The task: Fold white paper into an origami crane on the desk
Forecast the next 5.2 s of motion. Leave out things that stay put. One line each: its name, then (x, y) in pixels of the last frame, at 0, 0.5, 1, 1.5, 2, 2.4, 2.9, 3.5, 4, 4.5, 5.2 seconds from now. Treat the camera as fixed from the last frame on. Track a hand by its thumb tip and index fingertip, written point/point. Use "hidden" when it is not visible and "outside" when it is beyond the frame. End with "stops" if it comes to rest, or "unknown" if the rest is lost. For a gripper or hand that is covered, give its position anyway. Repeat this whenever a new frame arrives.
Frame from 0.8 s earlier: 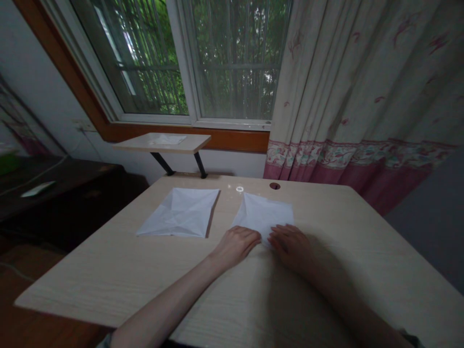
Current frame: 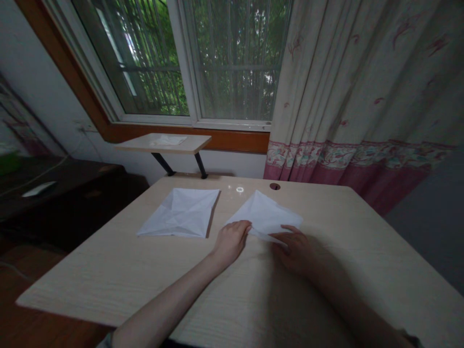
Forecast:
left hand: (248, 228)/(251, 227) (256, 232)/(253, 232) (260, 240)/(260, 235) (260, 245)/(261, 238) (259, 246)/(261, 234) (259, 247)/(260, 233) (258, 243)/(260, 230) (257, 243)/(259, 227) (258, 244)/(259, 232) (260, 247)/(265, 237) (260, 247)/(267, 241)
right hand: (278, 244)/(268, 237) (280, 229)/(281, 216) (280, 229)/(293, 211) (279, 230)/(285, 218) (276, 232)/(278, 220) (276, 232)/(277, 220) (277, 231)/(277, 219) (274, 236)/(276, 220) (274, 234)/(276, 220) (276, 232)/(277, 219) (283, 227)/(281, 225)

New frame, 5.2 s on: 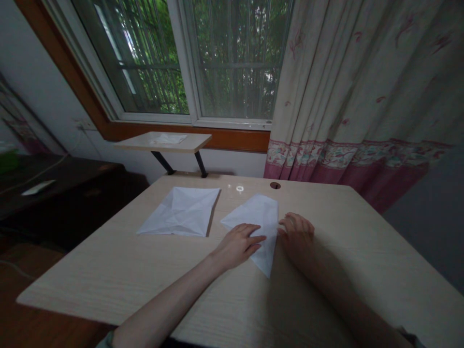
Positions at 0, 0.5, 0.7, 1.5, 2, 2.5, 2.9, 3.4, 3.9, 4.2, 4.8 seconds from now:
right hand: (283, 226)/(281, 224) (284, 228)/(283, 235) (284, 229)/(282, 237) (282, 237)/(281, 242) (278, 244)/(279, 249) (276, 255)/(278, 259) (275, 262)/(279, 264) (276, 267)/(280, 268) (274, 271)/(279, 270) (270, 254)/(279, 260) (280, 228)/(280, 239)

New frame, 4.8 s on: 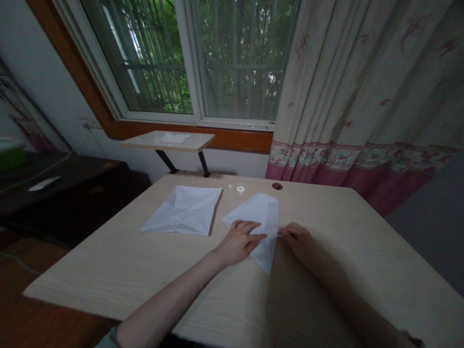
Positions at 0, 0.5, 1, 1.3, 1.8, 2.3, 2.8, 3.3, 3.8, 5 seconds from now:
left hand: (259, 242)/(268, 238) (258, 242)/(268, 238) (258, 242)/(267, 238) (260, 238)/(264, 236) (263, 248)/(267, 248) (266, 267)/(269, 248) (261, 243)/(263, 240) (250, 225)/(249, 227) (247, 222)/(246, 221) (259, 249)/(274, 247)
right hand: (282, 229)/(282, 240) (281, 230)/(283, 242) (282, 231)/(280, 239) (283, 228)/(278, 230) (290, 232)/(284, 224) (284, 237)/(278, 234) (284, 237)/(279, 236) (278, 234)/(277, 240) (277, 232)/(278, 237) (279, 236)/(272, 225)

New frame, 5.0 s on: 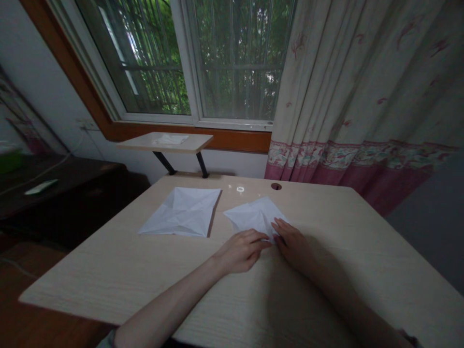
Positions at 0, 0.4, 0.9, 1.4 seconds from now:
white origami paper: (258, 218) (263, 218) (272, 220) (277, 224)
left hand: (259, 250)/(273, 247) (255, 245)/(269, 236) (252, 242)/(264, 238) (258, 248)/(266, 241)
right hand: (278, 236)/(271, 225) (281, 236)/(273, 228) (277, 239)/(274, 243) (281, 241)/(273, 236)

